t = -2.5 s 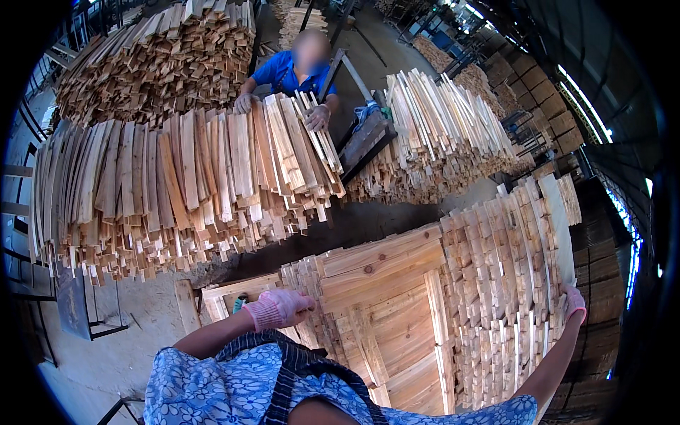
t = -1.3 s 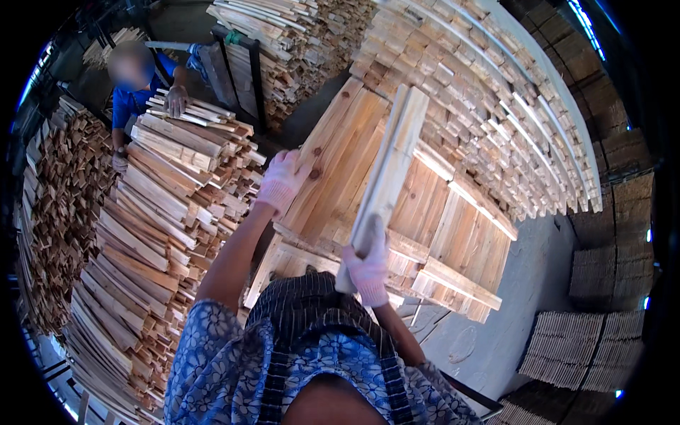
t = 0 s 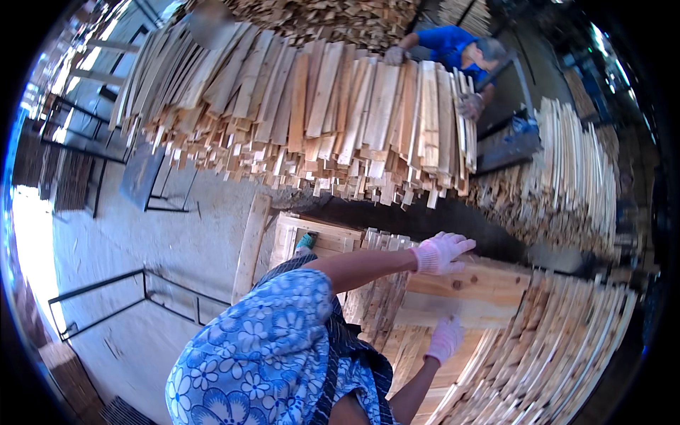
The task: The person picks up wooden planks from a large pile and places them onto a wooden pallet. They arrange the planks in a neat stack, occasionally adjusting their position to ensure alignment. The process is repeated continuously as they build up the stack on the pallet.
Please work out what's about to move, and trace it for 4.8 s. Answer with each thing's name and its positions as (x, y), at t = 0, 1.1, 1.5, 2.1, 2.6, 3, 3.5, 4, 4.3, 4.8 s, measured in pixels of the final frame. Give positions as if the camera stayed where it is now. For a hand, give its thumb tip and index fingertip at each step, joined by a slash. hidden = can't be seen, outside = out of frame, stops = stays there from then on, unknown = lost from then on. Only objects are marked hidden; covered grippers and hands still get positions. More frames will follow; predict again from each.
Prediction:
pale grey-white planks: (457, 311) hidden hidden hidden hidden (471, 309) stops
orange wooden plank: (299, 102) (298, 90) (305, 88) (299, 111) (297, 117) (295, 126) (293, 161) (356, 260) (412, 395) (401, 406)
light beige wooden plank: hidden (320, 80) (330, 82) (322, 110) (320, 119) (314, 135) (314, 167) (383, 272) (419, 398) (411, 413)
left hand: (457, 267)/(466, 241) (298, 134)/(306, 148) (307, 131)/(310, 147) (305, 153)/(307, 163) (308, 169)/(312, 179) (305, 164)/(309, 169) (296, 189)/(307, 193) (345, 271)/(359, 251) (397, 376)/(406, 356) (381, 404)/(393, 378)
right hand: (445, 315)/(457, 312) (322, 123)/(351, 119) (328, 127)/(356, 127) (314, 158)/(344, 163) (330, 172)/(339, 174) (320, 170)/(344, 167) (317, 199)/(335, 194) (359, 297)/(395, 275) (383, 391)/(408, 392) (369, 410)/(383, 417)

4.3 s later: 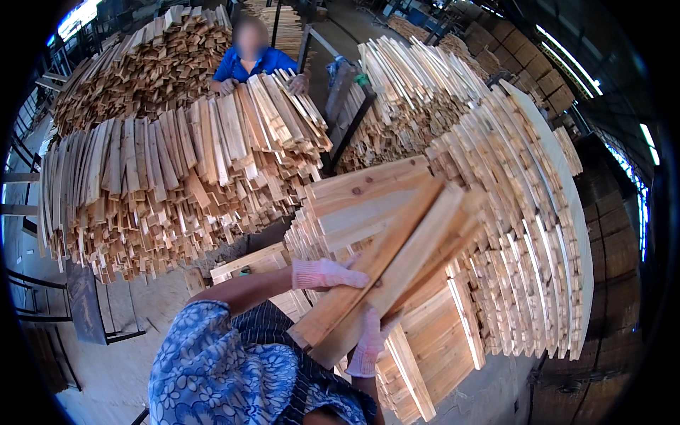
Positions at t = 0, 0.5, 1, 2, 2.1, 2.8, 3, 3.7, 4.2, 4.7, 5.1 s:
orange wooden plank: (372, 263) (404, 319) (387, 304) (390, 214) stops
light beige wooden plank: (395, 276) (427, 324) (433, 358) (424, 302) (418, 290) (395, 232) stops
reddish-brown wooden plank: hidden hidden (404, 311) (404, 311) (404, 311) (404, 311) (404, 311) (398, 260) (397, 247) stops
tan wooden plank: hidden hidden hidden hidden hidden (417, 324) (418, 322) (417, 303) (405, 265) (420, 279) (436, 315)
left hand: (364, 282)/(366, 274) (400, 343)/(389, 317) (381, 318)/(382, 287) (382, 228)/(392, 214) (384, 224)/(393, 210) (368, 196)/(373, 172) (398, 277)/(406, 256) (416, 253)/(422, 235) (335, 184)/(341, 177) (343, 186)/(341, 165) (365, 223)/(370, 205)
right hand: (369, 308)/(400, 302) (396, 358)/(419, 356) (405, 389)/(423, 380) (403, 316)/(420, 316) (401, 303)/(418, 304) (395, 270)/(409, 270) (399, 328)/(414, 335) (417, 301)/(421, 303) (390, 263)/(416, 272) (403, 273)/(429, 275) (417, 326)/(441, 324)

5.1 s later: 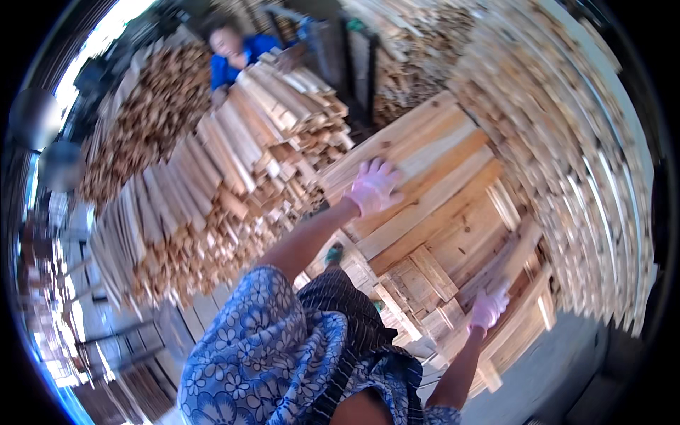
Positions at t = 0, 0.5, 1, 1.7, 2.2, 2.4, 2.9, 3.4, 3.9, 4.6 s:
tan wooden plank: (499, 282) (491, 302) (461, 253) (450, 232) stops
tan wooden plank: (504, 284) (504, 284) (504, 284) (512, 332) (491, 278) (458, 251) stops
orange-brown wooden plank: (507, 326) (507, 326) (507, 326) (507, 326) (507, 326) (507, 326) (505, 330) (498, 301) (470, 270) (482, 260)
left hand: (400, 194)/(401, 171) (350, 168)/(358, 157) (377, 153)/(381, 144) (394, 221)/(401, 193) (394, 226)/(398, 192) (398, 229)/(401, 193) (393, 234)/(400, 204) (392, 238)/(395, 207) (407, 247)/(410, 217) (415, 242)/(415, 209)
right hand: (481, 293)/(507, 287) (478, 313)/(506, 311) (456, 249)/(483, 252) (490, 333)/(513, 328) (478, 263)/(496, 256) (450, 226)/(472, 225) (499, 317)/(522, 314) (494, 287)/(519, 281) (464, 266)/(481, 249) (461, 306)/(476, 284)

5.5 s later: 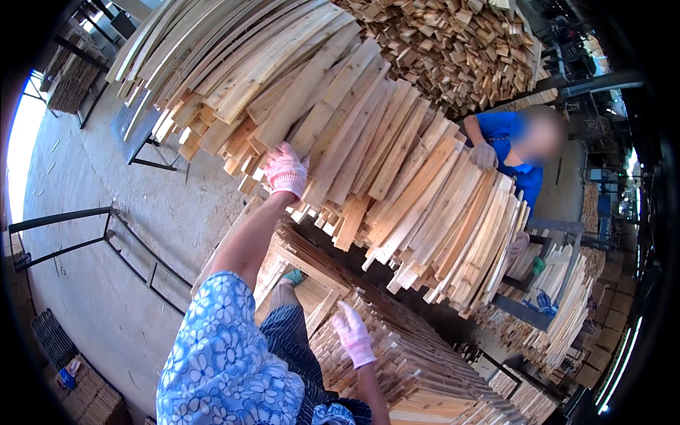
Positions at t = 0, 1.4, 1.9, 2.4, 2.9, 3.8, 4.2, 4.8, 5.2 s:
narrow light wooden plank: hidden hidden hidden (342, 274) (388, 359) outside outside stops
bunch of pale wooden slats: hidden (346, 134) (337, 159) (307, 243) (364, 325) (388, 408) (392, 412) (407, 411) (412, 406)
left hand: (304, 160)/(278, 148) (339, 159)/(317, 137) (337, 187)/(316, 172) (304, 261)/(308, 259) (344, 347)/(353, 332) (388, 412)/(410, 399) (383, 414)/(404, 408) (399, 413)/(419, 407) (397, 405)/(416, 405)
right hand: (335, 315)/(343, 299) (350, 189)/(359, 181) (339, 217)/(341, 205) (310, 323)/(322, 304) (327, 393)/(350, 376) outside outside outside outside

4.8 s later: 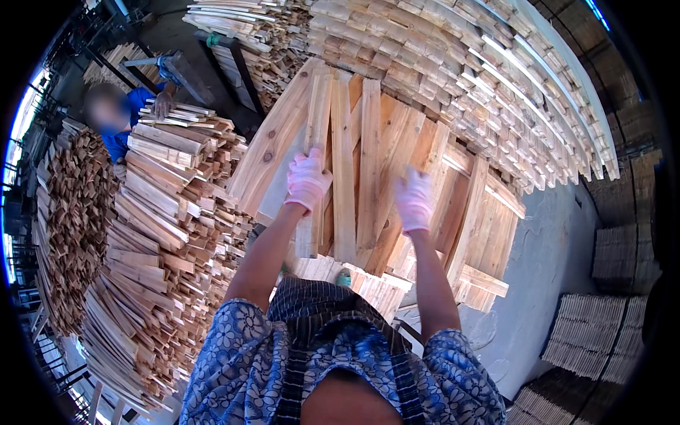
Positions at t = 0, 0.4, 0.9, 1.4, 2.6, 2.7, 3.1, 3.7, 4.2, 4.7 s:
light tan wooden plank: (369, 161) (376, 161) (370, 179) (421, 201) (413, 184) (392, 183) (393, 199) (448, 210) (438, 210) hidden
yellowish wooden plank: (343, 170) (343, 170) (366, 181) (418, 202) (412, 187) (391, 185) (392, 201) (393, 211) (324, 198) (198, 269)
bunch of pale wooden slats: (314, 165) (301, 163) (301, 160) (298, 153) (282, 180) (271, 211) (302, 184) (312, 186) (312, 186) (316, 182)
left hand: (324, 173)/(313, 147) (305, 182)/(302, 156) (313, 174)/(307, 148) (310, 168)/(296, 142) (300, 189)/(296, 173) (290, 206)/(280, 191) (316, 185)/(289, 167) (398, 242)/(377, 217) (337, 251)/(311, 218) (209, 285)/(193, 281)
right hand: (395, 183)/(401, 172) (361, 173)/(373, 154) (361, 202)/(382, 179) (410, 211)/(423, 199) (414, 201)/(420, 171) (397, 193)/(391, 167) (396, 187)/(392, 172) (434, 190)/(448, 178) (437, 191)/(444, 182) (330, 178)/(345, 155)

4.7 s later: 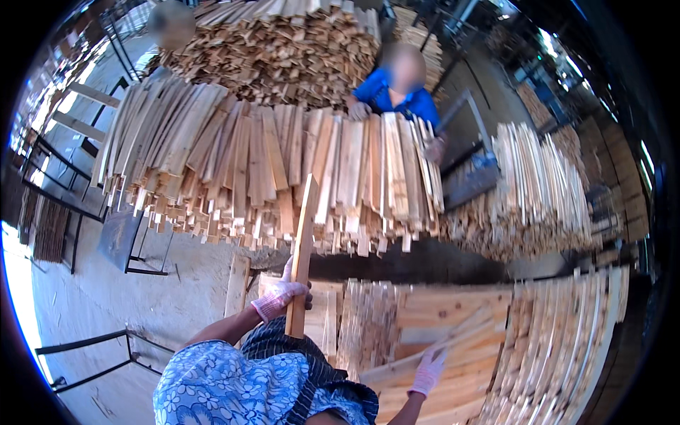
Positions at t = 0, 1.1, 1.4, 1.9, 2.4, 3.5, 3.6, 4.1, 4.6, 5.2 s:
yellowish wooden plank: (302, 255) (272, 149) (272, 149) (272, 149) hidden hidden hidden hidden hidden hidden
bunch of pale wooden slats: (430, 351) (446, 347) (444, 344) (421, 350) (437, 357) (490, 387) (508, 368) (497, 343) (497, 381) (497, 381)
bunch of tan wooden slats: hidden (254, 162) (255, 158) (273, 168) (293, 191) (431, 324) (422, 327) (361, 343) (344, 355) (374, 352)
left hand: (304, 289)/(290, 256) (275, 202)/(255, 187) (275, 200)/(254, 179) (264, 199)/(282, 193) (282, 224)/(290, 217) (437, 336)/(448, 303) (429, 334)/(436, 304) (369, 346)/(357, 324) (363, 360)/(357, 346) (382, 348)/(376, 335)
right hand: (429, 352)/(448, 352) (439, 362)/(459, 361) (436, 360)/(455, 357) (424, 353)/(447, 355) (423, 358)/(447, 357) (462, 375)/(483, 366) (481, 361)/(499, 348) (477, 348)/(491, 333) (435, 395)/(452, 384) (426, 402)/(442, 400)

